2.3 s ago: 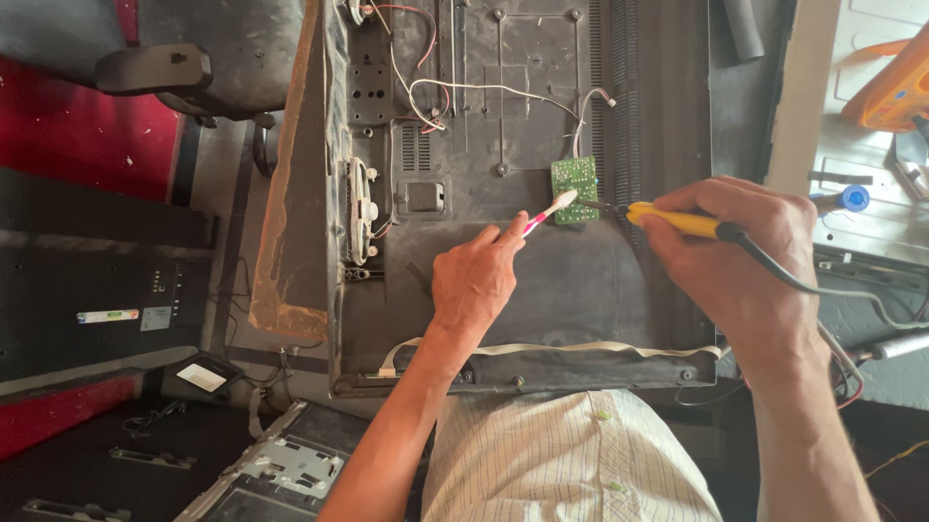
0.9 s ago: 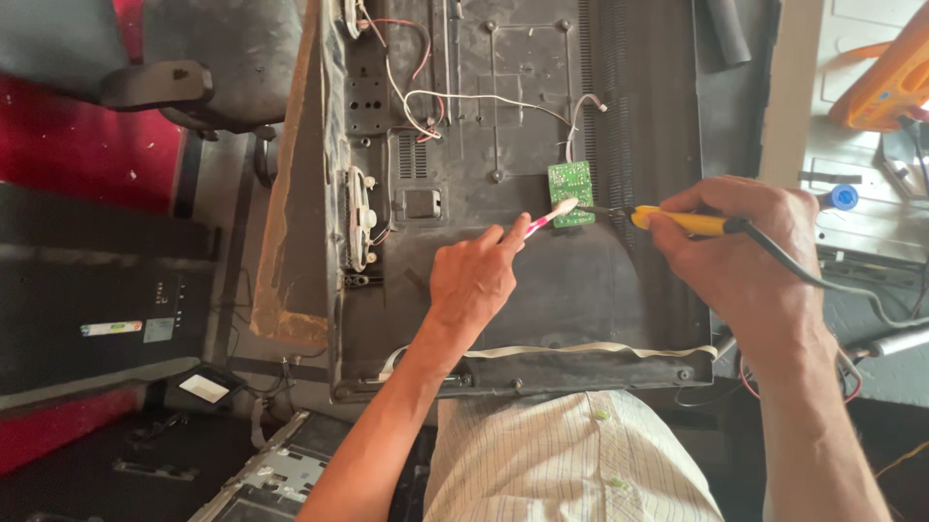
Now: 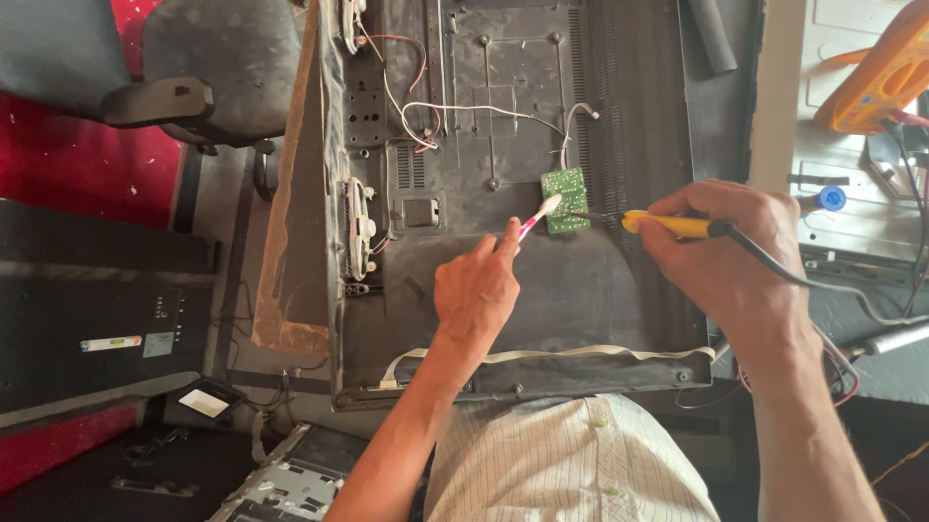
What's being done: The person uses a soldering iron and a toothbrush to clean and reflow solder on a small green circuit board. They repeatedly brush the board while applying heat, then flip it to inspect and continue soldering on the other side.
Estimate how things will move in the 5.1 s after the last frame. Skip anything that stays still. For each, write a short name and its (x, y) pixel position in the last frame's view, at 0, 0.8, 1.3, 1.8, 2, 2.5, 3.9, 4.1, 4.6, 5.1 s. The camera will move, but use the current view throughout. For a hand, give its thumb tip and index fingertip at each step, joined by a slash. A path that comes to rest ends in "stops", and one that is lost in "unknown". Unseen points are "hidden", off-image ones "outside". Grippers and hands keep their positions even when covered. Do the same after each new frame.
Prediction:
pink and white toothbrush: (527, 226) (520, 222) (518, 221) (518, 219) (518, 222) (524, 227) (527, 252) (519, 224) (537, 210) (537, 215)
yellow soldering iron: (668, 225) (646, 214) (633, 213) (632, 209) (630, 211) (652, 223) (682, 212) (682, 209) (711, 229) (709, 235)
left hand: (510, 251)/(514, 219) (502, 254)/(505, 220) (502, 250)/(504, 219) (501, 250)/(505, 217) (502, 250)/(504, 219) (511, 252)/(517, 218) (508, 267)/(515, 235) (504, 255)/(505, 225) (519, 230)/(528, 202) (518, 234)/(528, 207)
right hand: (648, 223)/(657, 206) (627, 214)/(639, 196) (610, 214)/(624, 198) (613, 210)/(625, 195) (610, 213)/(624, 198) (630, 224)/(640, 207) (660, 208)/(670, 191) (661, 208)/(672, 191) (690, 226)/(700, 205) (688, 232)/(698, 212)

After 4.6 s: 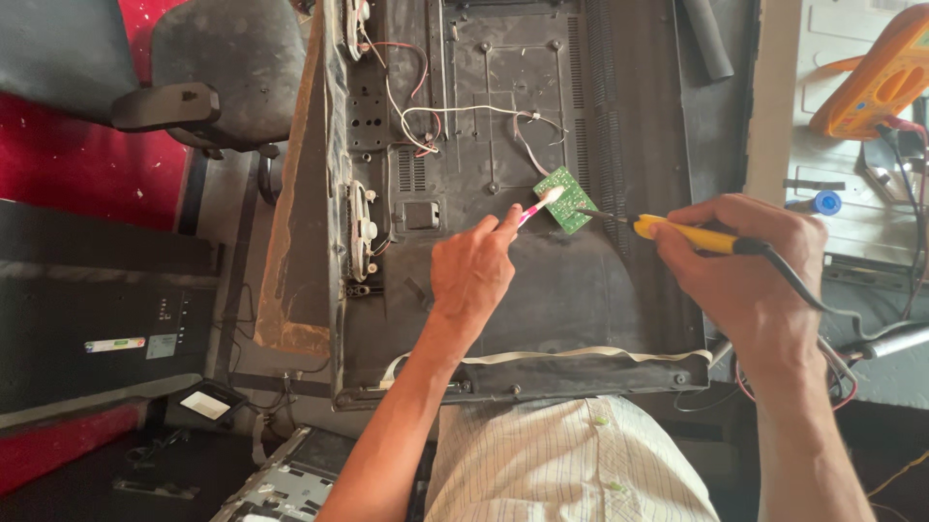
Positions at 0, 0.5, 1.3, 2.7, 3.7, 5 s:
pink and white toothbrush: (524, 216) (524, 221) (521, 216) (515, 219) (512, 237) (519, 226)
yellow soldering iron: (685, 235) (684, 241) (663, 233) (640, 232) (633, 240) (651, 244)
small green circuit board: (566, 200) (560, 205) (560, 205) (560, 205) (560, 205) (550, 212)
left hand: (507, 236)/(516, 208) (506, 239)/(516, 213) (502, 237)/(512, 209) (500, 240)/(507, 212) (499, 258)/(504, 231) (496, 254)/(506, 222)
right hand: (664, 232)/(674, 212) (664, 238)/(673, 219) (644, 230)/(654, 211) (621, 235)/(631, 216) (613, 243)/(623, 226) (633, 241)/(641, 225)

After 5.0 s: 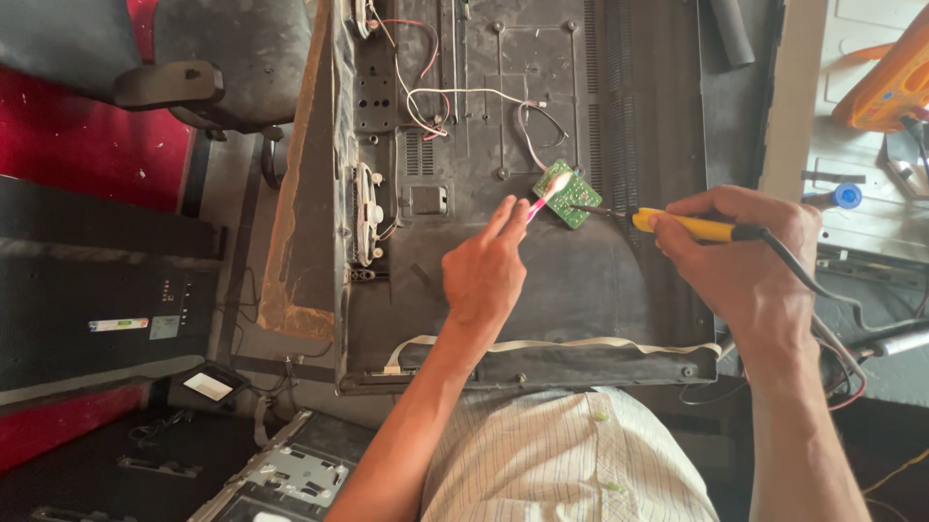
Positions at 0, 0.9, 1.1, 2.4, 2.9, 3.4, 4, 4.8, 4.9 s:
pink and white toothbrush: (534, 209) (588, 164) (581, 162) (539, 201) (534, 216) (524, 241) (533, 226) (591, 162) (592, 161)
yellow soldering iron: (682, 226) (699, 229) (697, 230) (676, 228) (675, 229) (680, 228) (685, 228) (709, 243) (707, 240)
left hand: (509, 238)/(521, 204) (559, 193)/(577, 157) (561, 197)/(570, 155) (530, 219)/(526, 190) (526, 234)/(522, 206) (499, 266)/(517, 229) (497, 252)/(523, 216) (566, 187)/(580, 168) (566, 184)/(582, 168)
right hand: (663, 223)/(672, 206) (676, 226)/(688, 206) (674, 226)/(689, 207) (656, 235)/(659, 212) (653, 231)/(662, 211) (657, 228)/(668, 207) (665, 224)/(679, 213) (685, 239)/(697, 222) (683, 238)/(695, 218)

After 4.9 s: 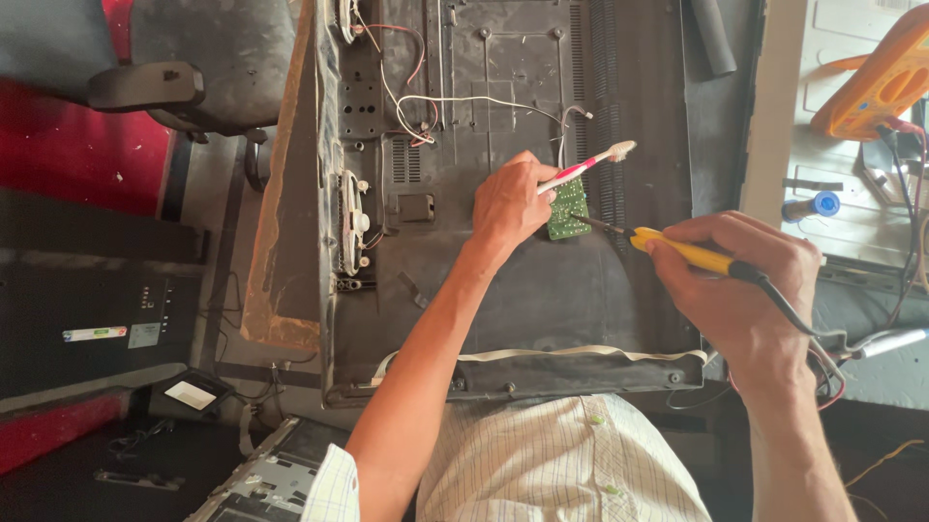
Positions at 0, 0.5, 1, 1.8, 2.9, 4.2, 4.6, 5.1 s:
pink and white toothbrush: (575, 170) (575, 170) (576, 170) (511, 193) (517, 221) stops
yellow soldering iron: (681, 249) (671, 241) (648, 220) (641, 222) (640, 225) (628, 226) stops
left hand: (550, 191)/(565, 176) (551, 192)/(563, 177) (549, 194)/(564, 178) (503, 210)/(497, 184) (503, 238)/(510, 216) stops
right hand: (659, 247)/(670, 229) (649, 242)/(657, 221) (628, 221)/(641, 204) (619, 224)/(631, 209) (619, 229)/(630, 208) (606, 229)/(618, 212) (601, 224)/(616, 212) (608, 229)/(617, 209)

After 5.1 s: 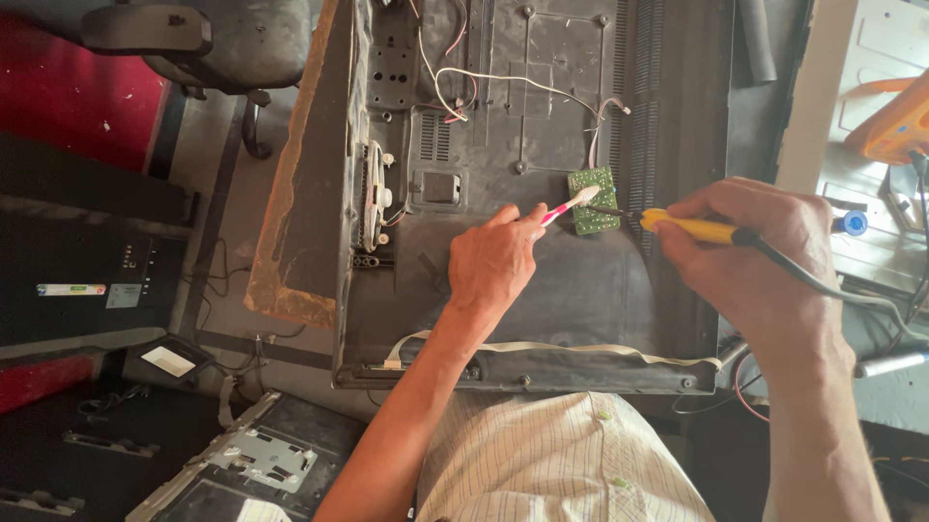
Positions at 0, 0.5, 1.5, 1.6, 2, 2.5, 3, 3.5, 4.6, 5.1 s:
pink and white toothbrush: (553, 215) (554, 213) (553, 214) (552, 214) (550, 212) (556, 225) (537, 231) (548, 229) (564, 197) (562, 198)
yellow soldering iron: (688, 228) (687, 225) (680, 225) (680, 225) (688, 232) (686, 240) (711, 243) (709, 241) (708, 231) (696, 229)
left hand: (536, 234)/(546, 208) (535, 234)/(544, 210) (534, 234)/(544, 209) (533, 234)/(543, 207) (531, 234)/(541, 208) (538, 245)/(548, 219) (513, 254)/(530, 227) (523, 249)/(537, 220) (545, 221)/(554, 190) (544, 222)/(552, 192)
right hand: (666, 229)/(678, 209) (664, 227)/(678, 209) (659, 228)/(669, 208) (658, 231)/(667, 210) (666, 233)/(677, 216) (667, 242)/(676, 222) (690, 244)/(702, 227) (690, 240)/(701, 220) (688, 230)/(699, 210) (675, 230)/(684, 213)

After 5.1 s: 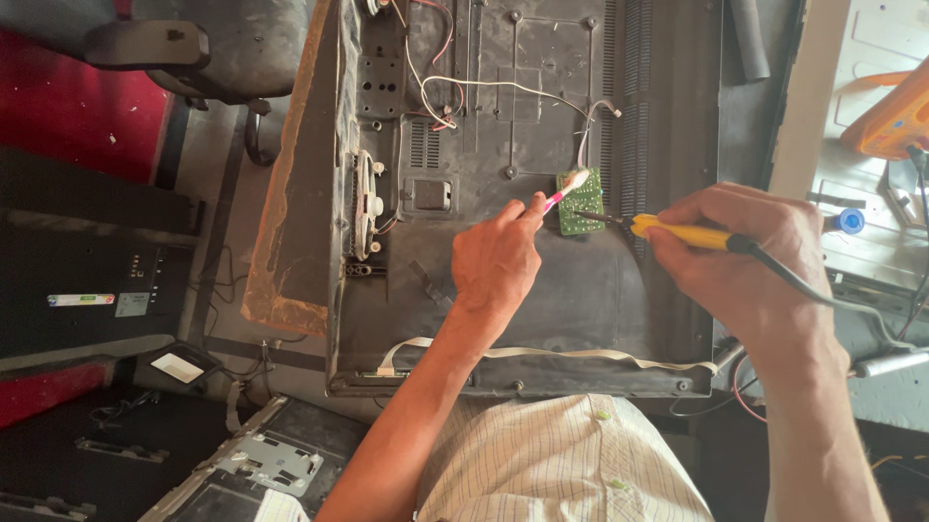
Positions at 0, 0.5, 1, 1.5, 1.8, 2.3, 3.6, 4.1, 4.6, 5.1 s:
pink and white toothbrush: (550, 203) (549, 205) (545, 210) (532, 241) (540, 237) (536, 250) (598, 170) (606, 160) (605, 152) (569, 155)
yellow soldering iron: (681, 233) (648, 236) (654, 233) (694, 239) (692, 240) (702, 246) (706, 250) (702, 239) (690, 217) (680, 214)
left hand: (532, 227)/(540, 196) (527, 232)/(538, 199) (528, 234)/(535, 204) (495, 273)/(521, 230) (504, 269)/(527, 228) (504, 276)/(526, 238) (566, 189)/(580, 180) (573, 185)/(583, 175) (570, 177)/(582, 167) (563, 175)/(554, 152)
right hand: (659, 235)/(668, 217) (623, 237)/(637, 222) (632, 239)/(642, 221) (670, 239)/(681, 220) (670, 237)/(680, 220) (678, 242)/(694, 227) (685, 246)/(699, 226) (680, 237)/(691, 217) (665, 216)/(679, 200) (656, 218)/(670, 199)

